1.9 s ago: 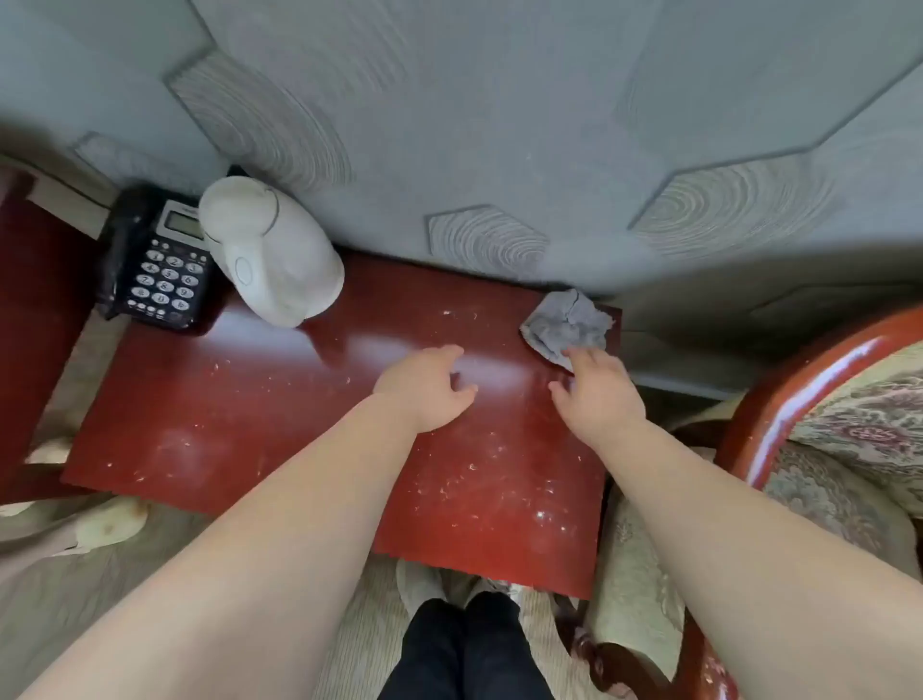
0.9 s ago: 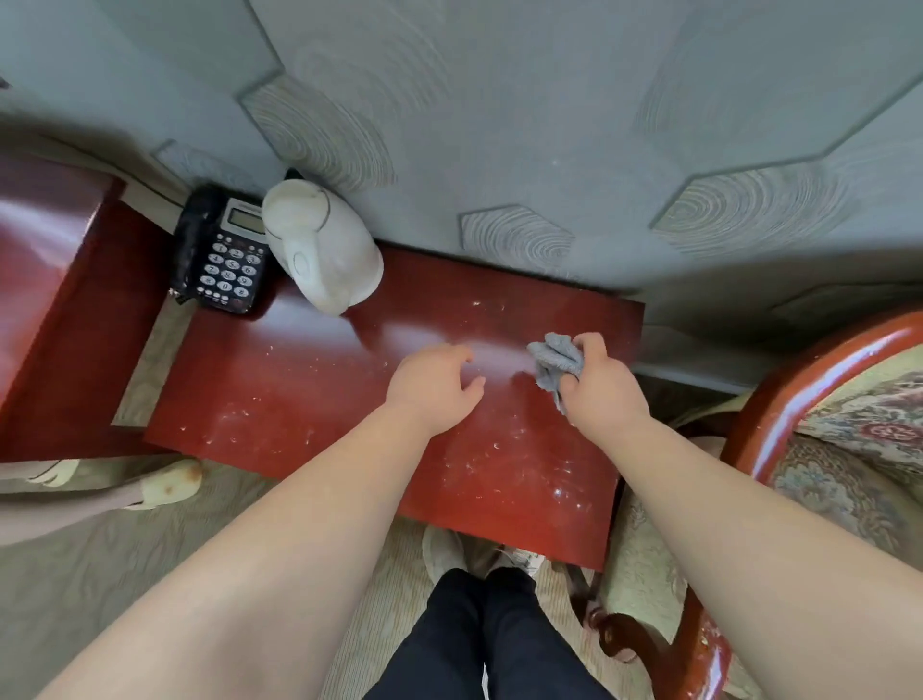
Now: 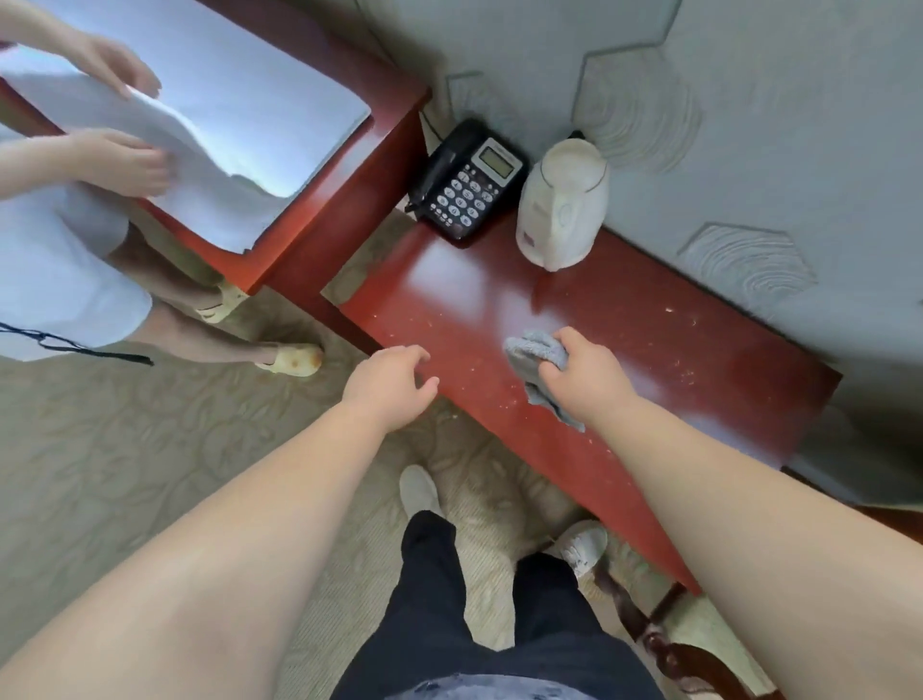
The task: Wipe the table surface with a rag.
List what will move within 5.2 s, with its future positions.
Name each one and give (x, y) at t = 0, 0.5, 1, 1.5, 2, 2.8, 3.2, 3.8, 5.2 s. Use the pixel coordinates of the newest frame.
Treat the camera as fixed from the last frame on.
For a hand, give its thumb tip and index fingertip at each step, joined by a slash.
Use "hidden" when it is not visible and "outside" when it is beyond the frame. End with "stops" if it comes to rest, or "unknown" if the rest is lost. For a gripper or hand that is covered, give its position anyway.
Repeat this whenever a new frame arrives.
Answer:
gray rag: (538, 368) (428, 341) (385, 293) (400, 296) (390, 321) (391, 293) (398, 330) (404, 337) (401, 296)
left hand: (436, 378)/(426, 357) (358, 353)/(352, 332) (360, 338)/(353, 307) (357, 359)/(360, 317) (346, 356)/(360, 320) stops
right hand: (548, 364)/(551, 356) (441, 340)/(447, 355) (393, 287)/(407, 301) (386, 338)/(408, 310) (376, 384)/(378, 341) (369, 340)/(381, 295) (385, 383)/(389, 337) (390, 395)/(396, 345) (373, 350)/(394, 303)

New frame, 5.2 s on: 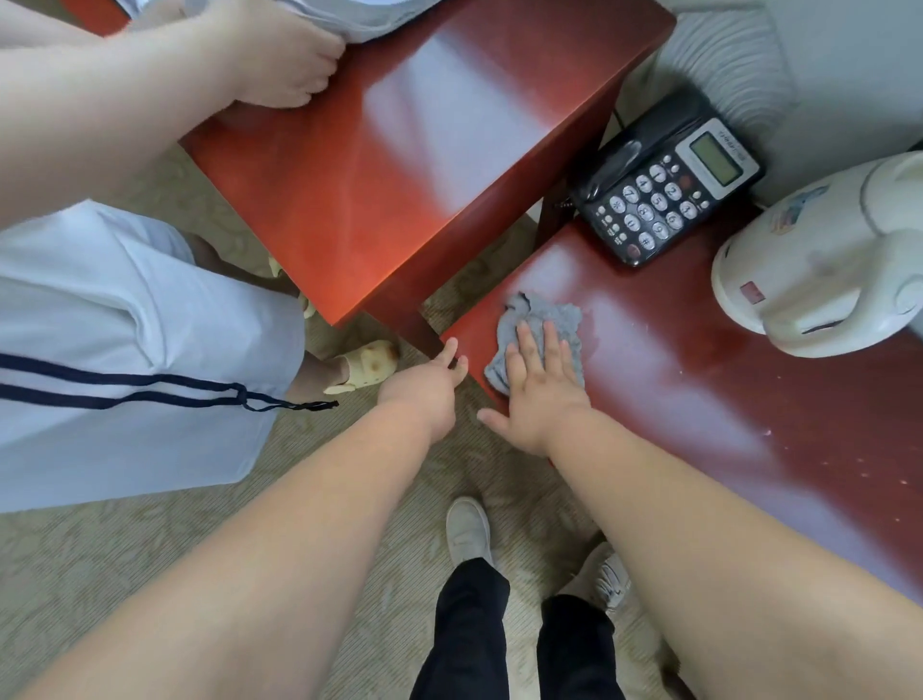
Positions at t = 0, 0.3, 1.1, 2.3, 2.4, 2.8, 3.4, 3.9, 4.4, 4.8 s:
gray rag: (535, 339) (555, 405) (570, 360) (592, 279) (619, 314) (605, 282) (643, 316) (667, 302) (666, 321) (641, 402)
left hand: (434, 406)/(465, 356) (476, 393)/(474, 347) (523, 403)/(496, 340) (545, 399)/(511, 314) stops
right hand: (480, 408)/(516, 340) (510, 483)/(529, 405) (543, 412)/(537, 366) (542, 326)/(573, 276) (566, 361)/(592, 306) (547, 328)/(581, 272) (576, 363)/(620, 312) (592, 332)/(645, 289) (597, 367)/(639, 315) (580, 452)/(618, 389)

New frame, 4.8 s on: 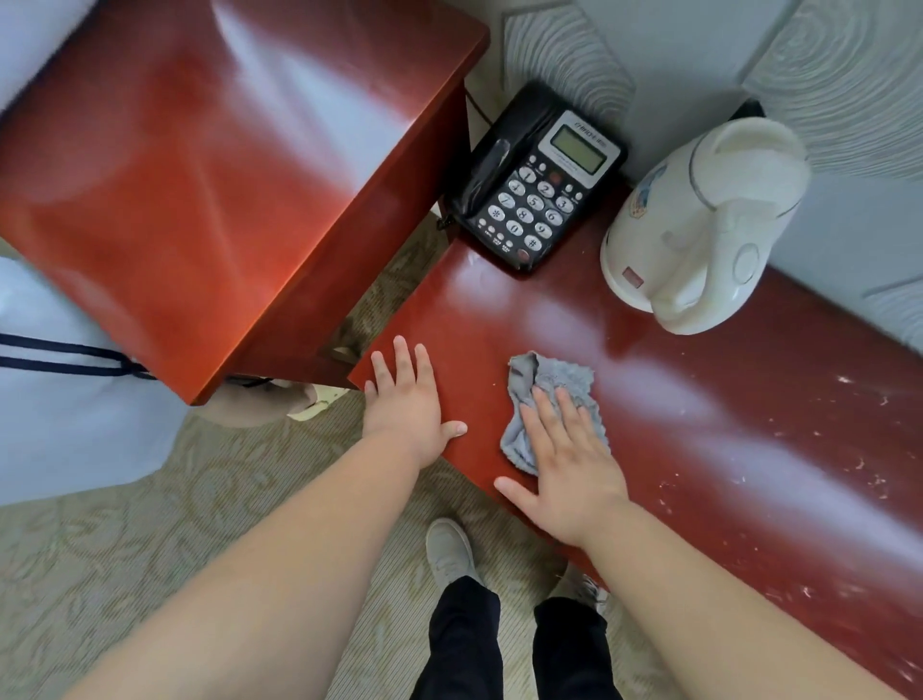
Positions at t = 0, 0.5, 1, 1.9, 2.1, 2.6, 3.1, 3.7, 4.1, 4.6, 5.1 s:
gray rag: (551, 407) (548, 418) (517, 444) (519, 349) (530, 431) (529, 422) (531, 402) (536, 407) (563, 442) (570, 414) (594, 376)
left hand: (463, 422)/(414, 344) (463, 424)/(413, 345) (463, 424)/(414, 346) (462, 423)/(413, 345) (463, 424)/(413, 345) (463, 423)/(414, 345) (463, 423)/(414, 345) (463, 422)/(414, 344) (463, 422)/(413, 345) (484, 391)/(483, 339) (518, 383)/(512, 330)
right hand: (498, 471)/(530, 397) (495, 488)/(523, 412) (484, 524)/(494, 452) (469, 403)/(497, 343) (485, 496)/(502, 430) (486, 478)/(505, 416) (484, 456)/(504, 397) (485, 457)/(508, 399) (513, 499)/(540, 438) (514, 456)/(541, 390) (539, 400)/(577, 352)

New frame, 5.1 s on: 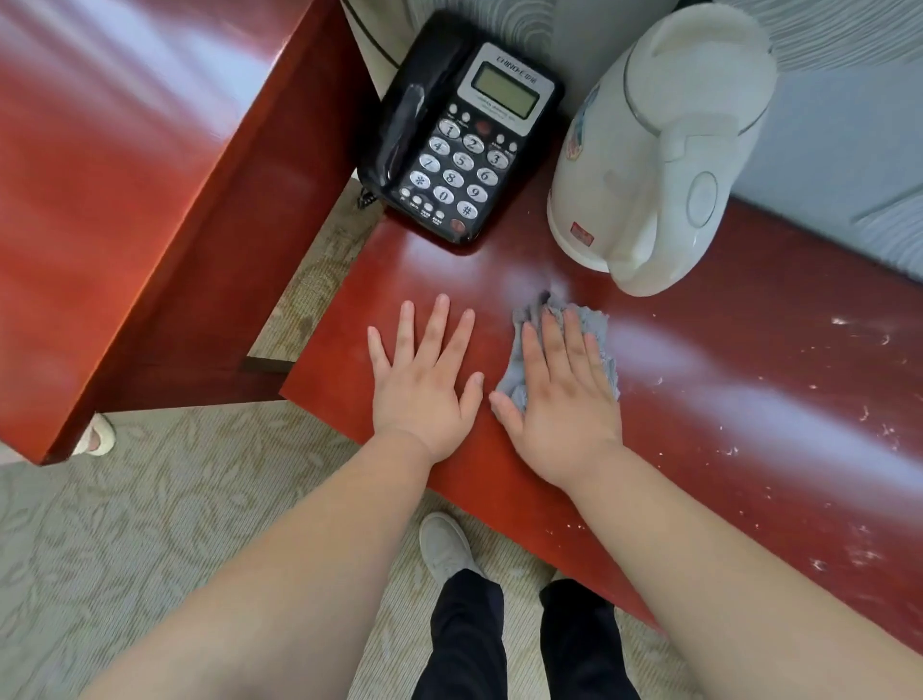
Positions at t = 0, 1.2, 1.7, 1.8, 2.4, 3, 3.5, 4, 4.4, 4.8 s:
gray rag: (558, 352) (575, 423) (575, 403) (572, 376) (572, 345) (563, 402) (546, 293) (525, 275) (527, 279) (552, 311)
left hand: (475, 371)/(461, 312) (473, 369)/(462, 308) (473, 368)/(461, 307) (474, 368)/(462, 307) (474, 371)/(461, 309) (473, 369)/(462, 309) (473, 369)/(460, 309) (465, 367)/(446, 307) stops
right hand: (498, 389)/(536, 327) (500, 451)/(555, 387) (500, 434)/(557, 370) (499, 404)/(557, 343) (500, 374)/(553, 315) (504, 436)/(540, 368) (486, 324)/(528, 260) (477, 313)/(516, 248) (474, 317)/(519, 252) (503, 348)/(539, 280)

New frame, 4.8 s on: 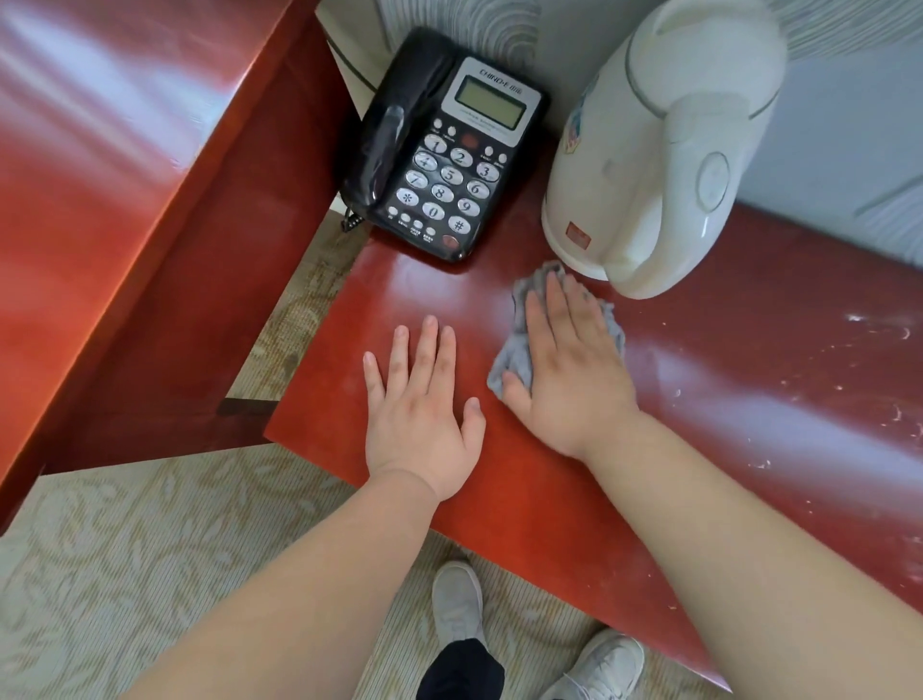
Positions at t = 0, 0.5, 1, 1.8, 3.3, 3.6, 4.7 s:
gray rag: (557, 326) (612, 411) (649, 471) (688, 406) (691, 382) (688, 396) (733, 258)
left hand: (468, 395)/(440, 328) (468, 395)/(456, 329) (470, 396)/(459, 331) (601, 357)/(577, 297) (593, 358)/(576, 294) stops
right hand: (508, 369)/(540, 294) (567, 451)/(599, 371) (595, 504)/(633, 422) (634, 433)/(667, 357) (643, 403)/(665, 340) (639, 417)/(662, 354) (681, 284)/(711, 222)

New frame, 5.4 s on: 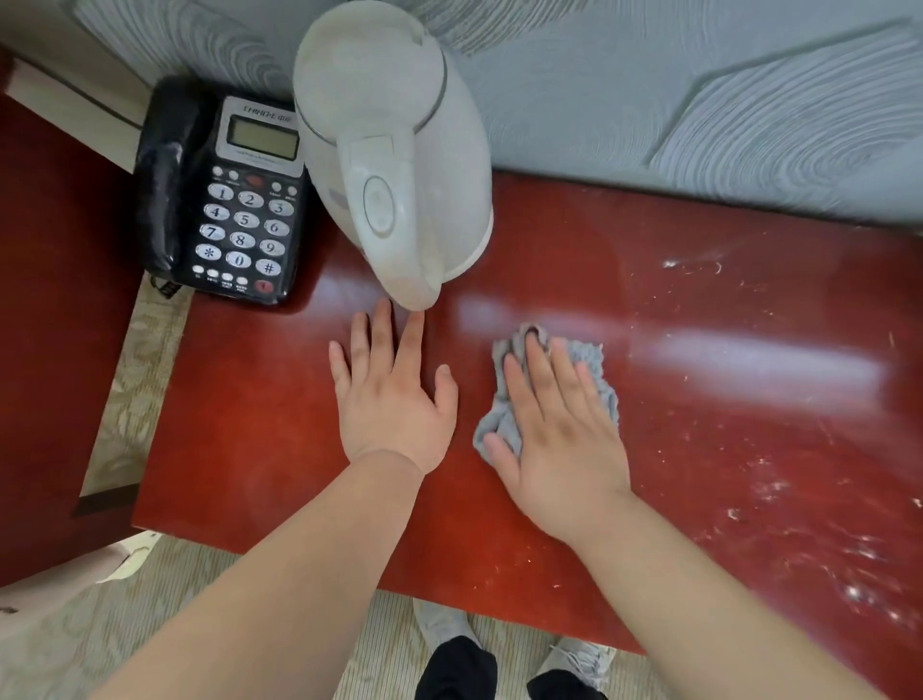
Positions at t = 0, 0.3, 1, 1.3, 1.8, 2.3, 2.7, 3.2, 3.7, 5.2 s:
gray rag: (545, 391) (545, 329) (553, 377) (511, 546) (510, 438) (548, 397) (522, 520) (508, 548) (527, 541) (692, 530)
left hand: (437, 366)/(408, 306) (436, 367)/(408, 305) (442, 359)/(409, 306) (441, 360)/(409, 305) (432, 359)/(409, 306) (436, 365)/(409, 306) (436, 365)/(408, 305) (437, 365)/(409, 307) (436, 368)/(410, 310) (573, 514)/(565, 440)
right hand: (493, 428)/(521, 355) (495, 365)/(518, 295) (486, 420)/(517, 342) (458, 612)/(472, 511) (460, 477)/(480, 398) (488, 432)/(527, 360) (477, 570)/(497, 482) (477, 589)/(481, 515) (482, 571)/(503, 496) (640, 559)/(657, 483)

